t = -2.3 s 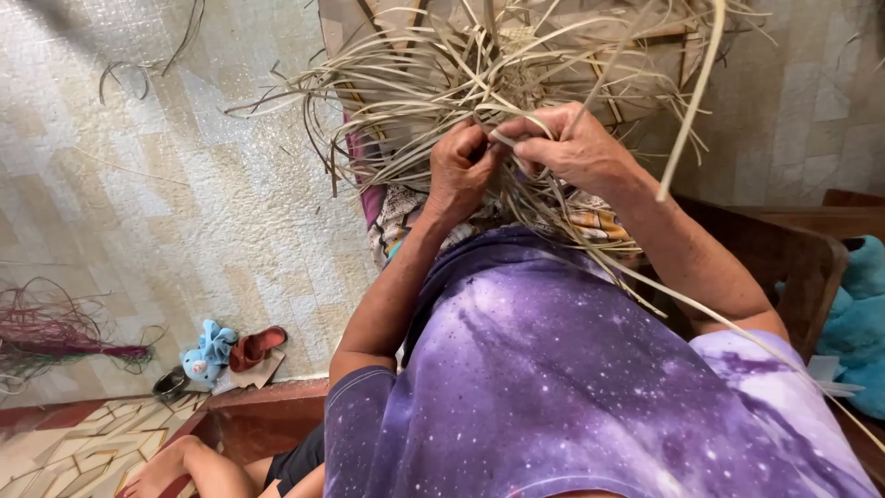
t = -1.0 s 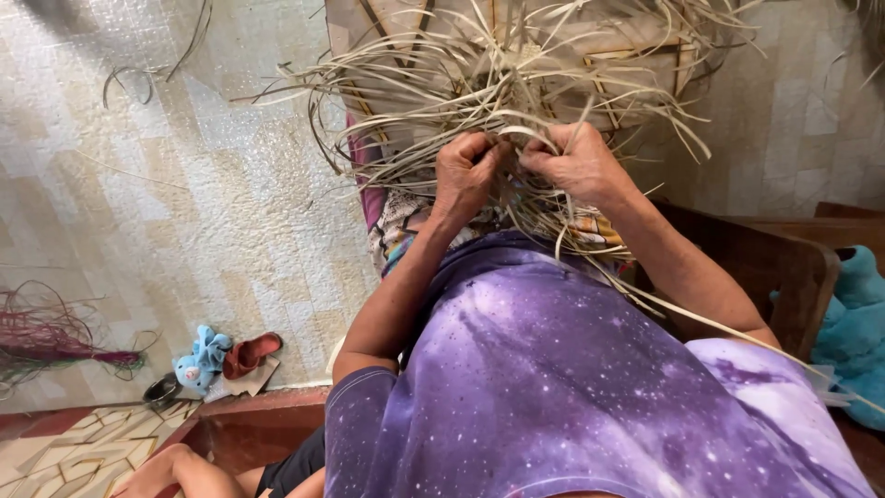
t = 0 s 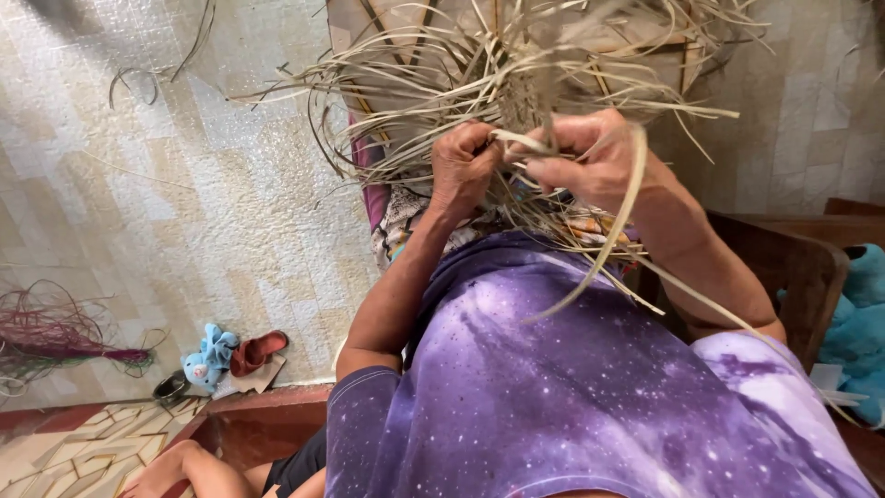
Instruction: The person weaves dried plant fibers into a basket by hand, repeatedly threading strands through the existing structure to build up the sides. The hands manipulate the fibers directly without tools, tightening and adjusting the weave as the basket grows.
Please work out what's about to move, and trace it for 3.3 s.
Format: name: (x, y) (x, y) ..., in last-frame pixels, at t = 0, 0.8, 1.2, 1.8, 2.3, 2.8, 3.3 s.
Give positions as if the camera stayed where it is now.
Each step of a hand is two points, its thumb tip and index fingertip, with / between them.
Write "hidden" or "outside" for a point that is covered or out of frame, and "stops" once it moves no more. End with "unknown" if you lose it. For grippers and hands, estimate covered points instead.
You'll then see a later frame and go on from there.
partly woven straw basket with loose strands: (509, 113) (513, 106) (511, 112) (502, 111) (498, 111) (496, 108) (485, 108)
left hand: (504, 138)/(499, 144) (509, 135)/(497, 135) (497, 147)/(508, 131) (358, 37)/(323, 41) (269, 105)/(290, 89) (479, 143)/(474, 131) (476, 141)/(474, 150)
right hand: (524, 170)/(520, 174) (551, 136)/(541, 140) (502, 186)/(525, 202) (493, 171)/(512, 197) (484, 175)/(500, 201) (480, 177)/(495, 197) (559, 204)/(560, 161)

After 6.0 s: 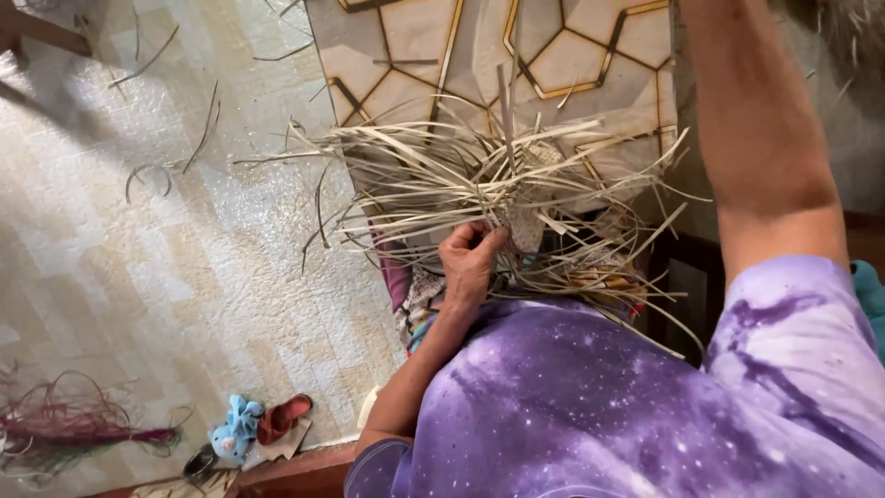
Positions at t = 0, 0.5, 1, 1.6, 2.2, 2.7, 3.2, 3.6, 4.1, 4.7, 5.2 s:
partly woven straw basket with loose strands: (519, 201) (498, 178) (490, 207) (512, 223) (507, 226) (520, 220) (516, 206) (521, 205) (523, 218) (509, 207) (506, 211)
left hand: (508, 227)/(497, 233) (485, 198)/(474, 205) (491, 222)/(482, 228) (501, 237)/(496, 230) (495, 240)/(484, 240) (506, 225)/(501, 228) (505, 216)/(502, 224) (507, 214)/(504, 226) (492, 282)/(490, 284) (490, 233)/(488, 234) (490, 241)/(492, 242)

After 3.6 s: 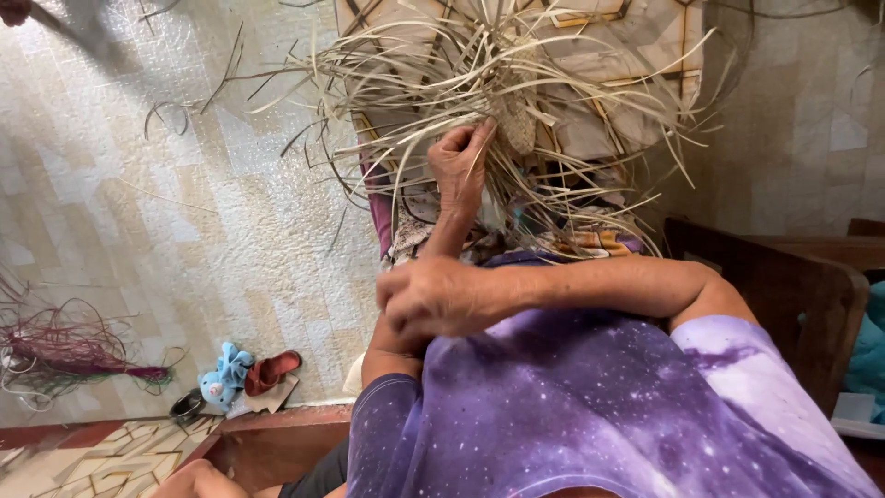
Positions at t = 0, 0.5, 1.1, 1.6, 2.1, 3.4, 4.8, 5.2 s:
partly woven straw basket with loose strands: (507, 113) (497, 100) (491, 106) (488, 113) (484, 107) (511, 113) stops
left hand: (491, 122)/(488, 139) (463, 185)/(460, 187) (469, 136)/(467, 138) (470, 149)/(472, 149) (481, 146)/(483, 147) (505, 147)/(507, 147) stops
right hand: (395, 335)/(402, 331) (520, 122)/(510, 116) (504, 149)/(508, 135) (512, 151)/(514, 137) (481, 136)/(477, 135) (518, 163)/(518, 160) (527, 144)/(530, 138) (526, 158)/(523, 160)

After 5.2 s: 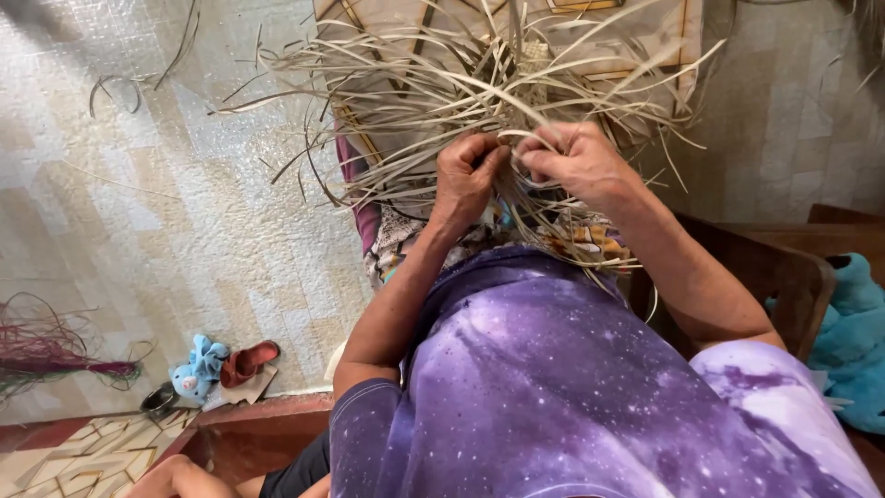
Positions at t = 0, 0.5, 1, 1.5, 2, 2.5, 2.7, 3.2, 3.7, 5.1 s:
left hand: (506, 146)/(505, 146) (511, 145)/(503, 163) (513, 142)/(505, 160) (513, 134)/(506, 144) (506, 130)/(504, 144) (381, 3)/(391, 17) (362, 35)/(297, 15) (498, 153)/(496, 146) (501, 145)/(496, 156) (493, 117)/(485, 130)
right hand: (524, 163)/(521, 165) (536, 139)/(522, 138) (518, 157)/(523, 156) (741, 61)/outside (528, 190)/(547, 185) (537, 194)/(543, 204) (530, 191)/(536, 204) (523, 195)/(526, 196) (555, 182)/(550, 172) (460, 169)/(462, 182)

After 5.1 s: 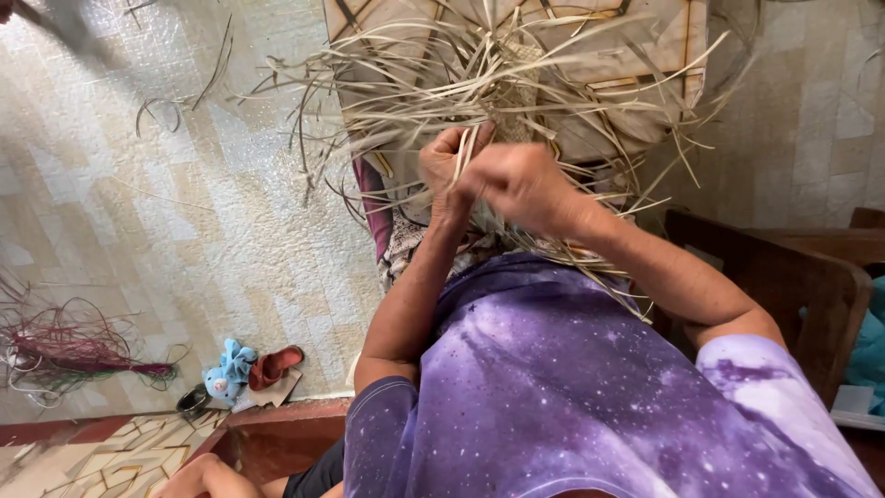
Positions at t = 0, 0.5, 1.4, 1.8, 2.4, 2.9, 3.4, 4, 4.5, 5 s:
partly woven straw basket with loose strands: (509, 111) (501, 110) (488, 126) (486, 114) (500, 121) (509, 125) (509, 122) (508, 116) (510, 123) (513, 126)
left hand: (495, 126)/(489, 139) (433, 167)/(439, 166) (471, 158)/(471, 158) (476, 152)/(479, 153) (481, 151)/(484, 143) (496, 158)/(497, 154) (496, 159)/(496, 161) (495, 151)/(498, 155) (496, 154)/(497, 161) (503, 155)/(503, 161)
right hand: (460, 177)/(463, 189) (510, 142)/(508, 117) (498, 169)/(507, 149) (467, 150)/(460, 137) (489, 191)/(487, 188) (512, 178)/(512, 178) (509, 162)/(484, 148) (497, 151)/(487, 137) (508, 171)/(507, 163) (523, 174)/(526, 178)

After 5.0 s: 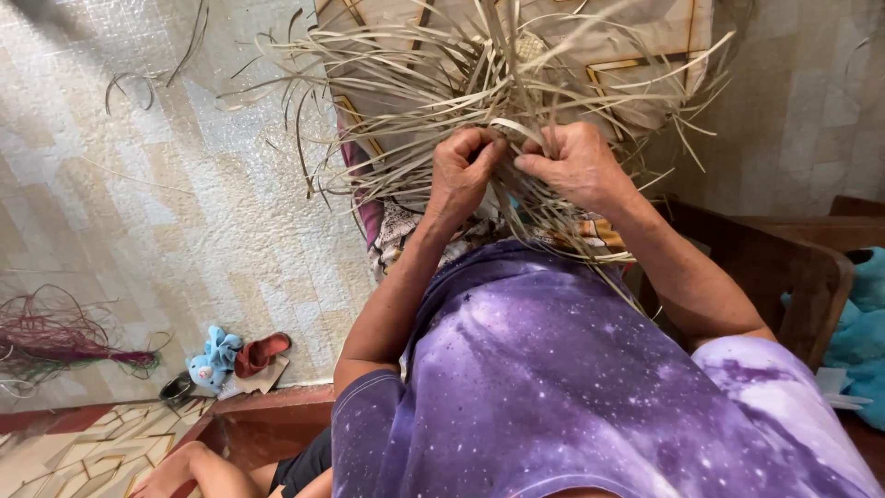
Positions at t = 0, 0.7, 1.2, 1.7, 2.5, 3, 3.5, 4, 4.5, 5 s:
partly woven straw basket with loose strands: (514, 108) (510, 103) (511, 107) (517, 104) (501, 112) (497, 114) (492, 99) (488, 96) (492, 101) (498, 101)
left hand: (503, 139)/(503, 145) (499, 135)/(496, 147) (503, 138)/(496, 149) (503, 121)/(502, 116) (429, 128)/(417, 128) (480, 136)/(472, 135) (479, 132)/(476, 131) (479, 139)/(471, 135) (473, 122)/(477, 131) (466, 134)/(469, 128)
right hand: (523, 160)/(527, 163) (520, 138)/(506, 124) (643, 190)/(646, 209) (536, 180)/(532, 179) (505, 176)/(514, 186) (492, 182)/(506, 193) (485, 115)/(468, 110) (487, 116)/(467, 127) (485, 129)/(486, 129) (435, 212)/(415, 200)

